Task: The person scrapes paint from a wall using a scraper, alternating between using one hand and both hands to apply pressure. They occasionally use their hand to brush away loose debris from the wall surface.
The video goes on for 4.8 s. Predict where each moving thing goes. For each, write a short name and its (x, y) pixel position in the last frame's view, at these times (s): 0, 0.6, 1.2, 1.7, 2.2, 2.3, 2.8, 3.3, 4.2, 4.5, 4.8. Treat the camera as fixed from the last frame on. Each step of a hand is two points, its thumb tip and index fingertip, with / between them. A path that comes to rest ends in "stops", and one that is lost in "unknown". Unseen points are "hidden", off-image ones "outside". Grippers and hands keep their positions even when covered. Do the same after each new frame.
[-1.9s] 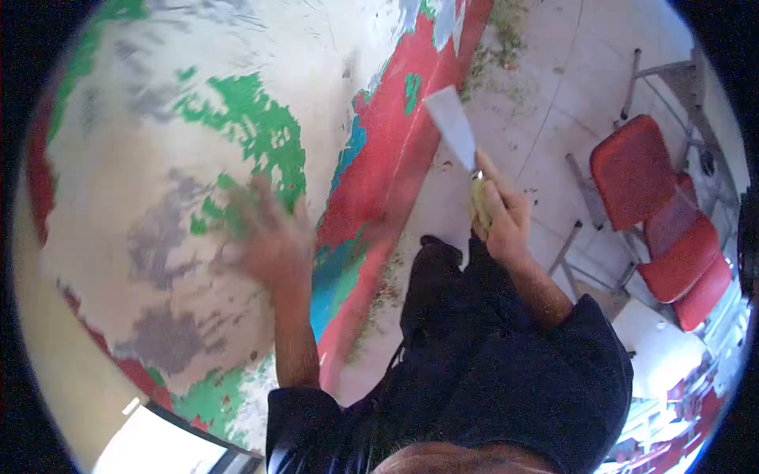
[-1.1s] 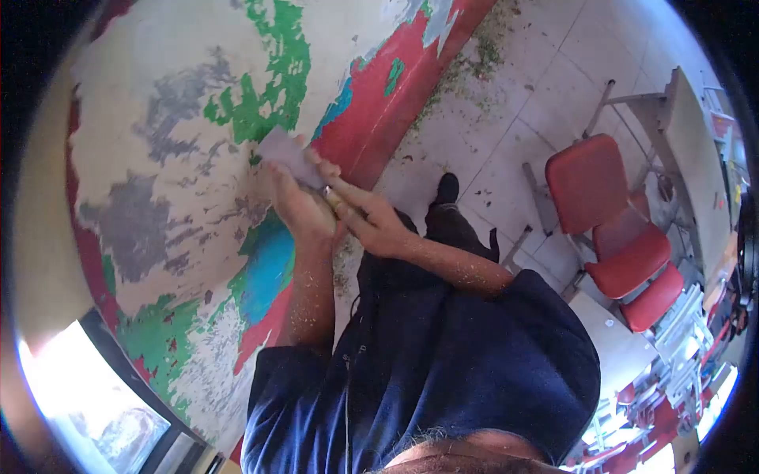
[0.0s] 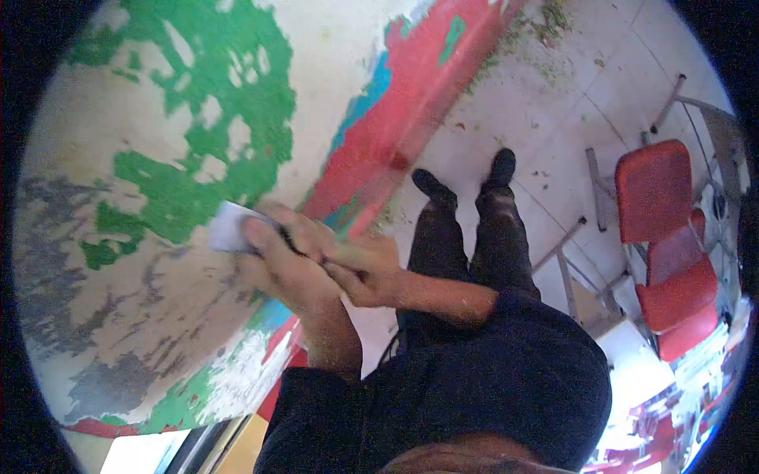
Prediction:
metal paint scraper with pale yellow handle: (302, 243) (341, 237) (440, 203) (589, 331) (271, 382) (266, 384) (259, 382) (252, 384) stops
left hand: (251, 219)/(294, 224) (304, 210)/(338, 228) (307, 290)/(276, 246) (198, 386)/(173, 400) (250, 404)/(247, 377) (234, 402)/(240, 381) (226, 383)/(241, 376) (222, 387)/(239, 385) stops
right hand: (334, 273)/(328, 258) (365, 265)/(359, 251) (459, 236)/(447, 195) (574, 376)/(592, 307) (290, 396)/(275, 379) (281, 393)/(266, 380) (275, 377)/(264, 373) (273, 380)/(265, 378) stops

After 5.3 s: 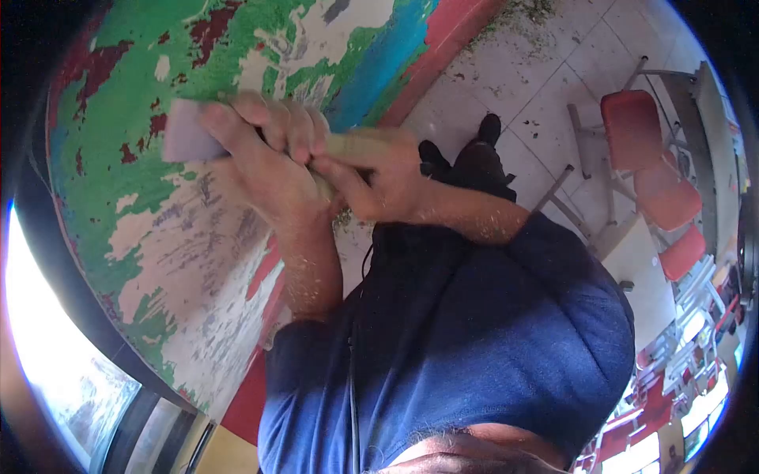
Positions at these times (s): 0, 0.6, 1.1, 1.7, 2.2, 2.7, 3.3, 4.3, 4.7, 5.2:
metal paint scraper with pale yellow handle: (282, 140) (309, 127) (313, 153) (280, 178) (279, 192) (297, 192) (280, 173) (282, 185) (277, 199) (230, 218)
left hand: (215, 117)/(277, 128) (256, 92)/(299, 113) (246, 126)/(289, 143) (232, 160)/(280, 169) (201, 182)/(252, 184) (219, 167)/(272, 182) (203, 148)/(257, 160) (212, 158)/(263, 167) (202, 173)/(255, 191) (165, 217)/(214, 191)
right hand: (329, 175)/(319, 156) (345, 167)/(339, 149) (340, 180)/(331, 164) (325, 203)/(315, 192) (319, 207)/(305, 195) (336, 213)/(322, 198) (330, 190)/(311, 173) (317, 200)/(312, 196) (313, 209)/(302, 206) (288, 231)/(268, 219)

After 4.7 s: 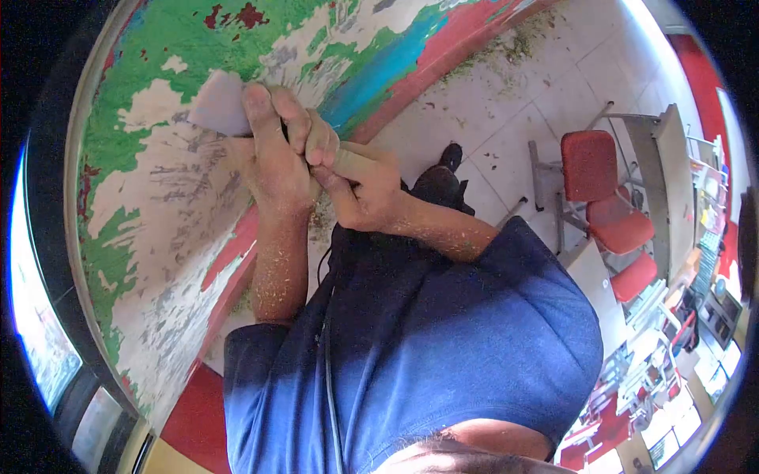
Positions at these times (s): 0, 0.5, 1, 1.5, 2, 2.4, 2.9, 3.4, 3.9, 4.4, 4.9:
metal paint scraper with pale yellow handle: (299, 140) (256, 137) (529, 164) (556, 240) (523, 272) (421, 248) (533, 236) (543, 242) (544, 252) (554, 277) (537, 236)
left hand: (244, 87)/(286, 121) (201, 104)/(256, 103) (123, 284)/(80, 318) (313, 112)/(311, 77) (205, 245)/(194, 236) (331, 281)/(329, 275) (335, 288)/(336, 287) (327, 251)/(326, 248) (226, 180)/(187, 162) (391, 77)/(437, 53) (430, 108)/(426, 90)
right hand: (322, 165)/(314, 157) (303, 171)/(288, 153) (537, 190)/(532, 158) (558, 258)/(553, 239) (523, 285)/(516, 276) (438, 267)/(428, 247) (540, 244)/(530, 247) (544, 250)/(538, 248) (542, 261)/(539, 260) (549, 284)/(546, 282) (535, 245)/(532, 238)

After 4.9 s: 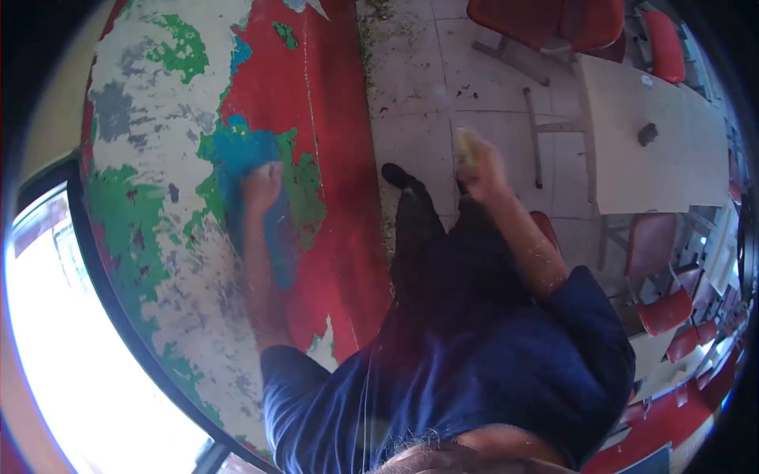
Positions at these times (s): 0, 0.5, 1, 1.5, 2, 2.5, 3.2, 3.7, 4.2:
metal paint scraper with pale yellow handle: (459, 130) (256, 147) (254, 136) (252, 135) (251, 129) (250, 134) (256, 133) (263, 128) (275, 141)
left hand: (274, 168)/(270, 159) (242, 133)/(258, 130) (243, 125)/(253, 127) (239, 120)/(250, 123) (241, 116)/(251, 121) (236, 120)/(248, 126) (240, 117)/(252, 122) (251, 112)/(262, 118) (264, 129)/(274, 135)
right hand: (467, 140)/(459, 137) (264, 149)/(260, 150) (263, 141)/(266, 154) (261, 141)/(263, 153) (261, 138)/(262, 147) (258, 136)/(264, 147) (260, 135)/(263, 144) (269, 133)/(269, 136) (282, 145)/(287, 156)

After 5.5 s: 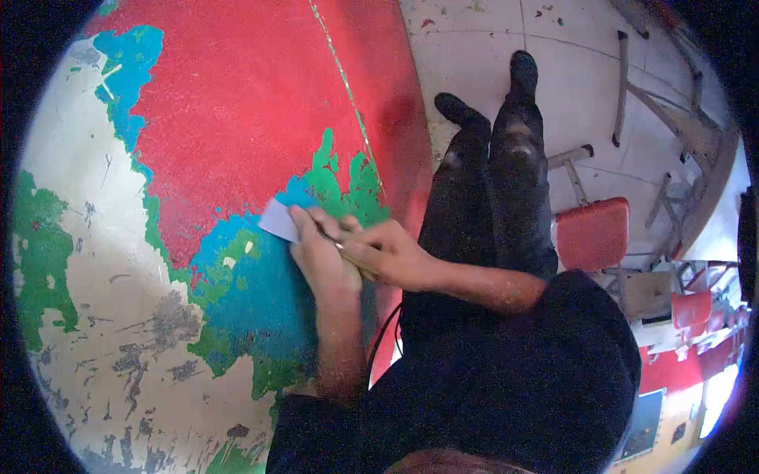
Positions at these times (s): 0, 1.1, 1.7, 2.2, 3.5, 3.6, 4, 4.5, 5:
metal paint scraper with pale yellow handle: (327, 241) (356, 232) (353, 237) (339, 226) (351, 201) (356, 214) (342, 190) (359, 199) (364, 182)
left hand: (290, 212)/(317, 219) (325, 194)/(346, 203) (316, 198)/(342, 207) (305, 190)/(328, 191) (327, 170)/(345, 178) (329, 178)/(348, 187) (317, 167)/(340, 179) (335, 170)/(355, 182) (339, 153)/(357, 165)
right hand: (347, 249)/(363, 271) (371, 230)/(374, 256) (362, 236)/(362, 254) (366, 252)/(351, 221) (369, 229)/(358, 214) (373, 227)/(361, 211) (370, 219)/(356, 202) (379, 216)/(367, 200) (384, 199)/(372, 182)

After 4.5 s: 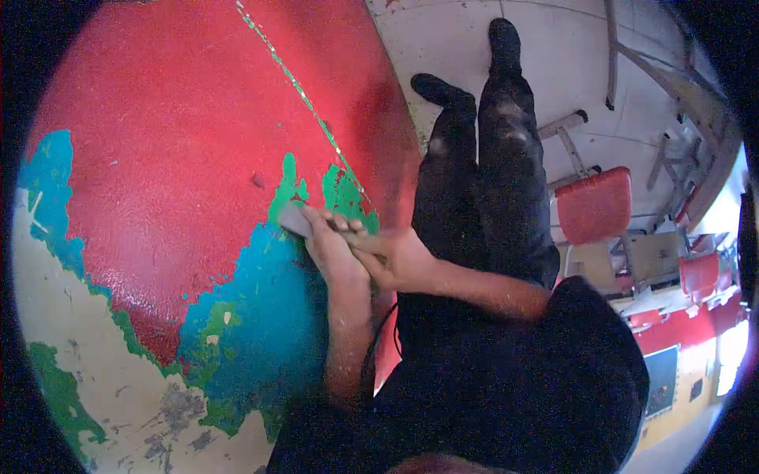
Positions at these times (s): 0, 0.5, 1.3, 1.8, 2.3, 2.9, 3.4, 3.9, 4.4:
metal paint scraper with pale yellow handle: (332, 233) (335, 213) (332, 181) (343, 199) (333, 201) (337, 250) (336, 247) (321, 251) (330, 264)
left hand: (302, 205)/(326, 213) (302, 184)/(326, 192) (307, 161)/(332, 173) (310, 168)/(333, 179) (293, 173)/(319, 183) (294, 224)/(323, 232) (297, 225)/(324, 234) (284, 229)/(314, 238) (281, 234)/(310, 242)
right hand: (357, 251)/(341, 234) (359, 231)/(343, 214) (358, 210)/(345, 192) (361, 215)/(348, 199) (361, 225)/(347, 217) (366, 269)/(350, 254) (364, 268)/(348, 253) (352, 275)/(336, 262) (348, 279)/(330, 264)

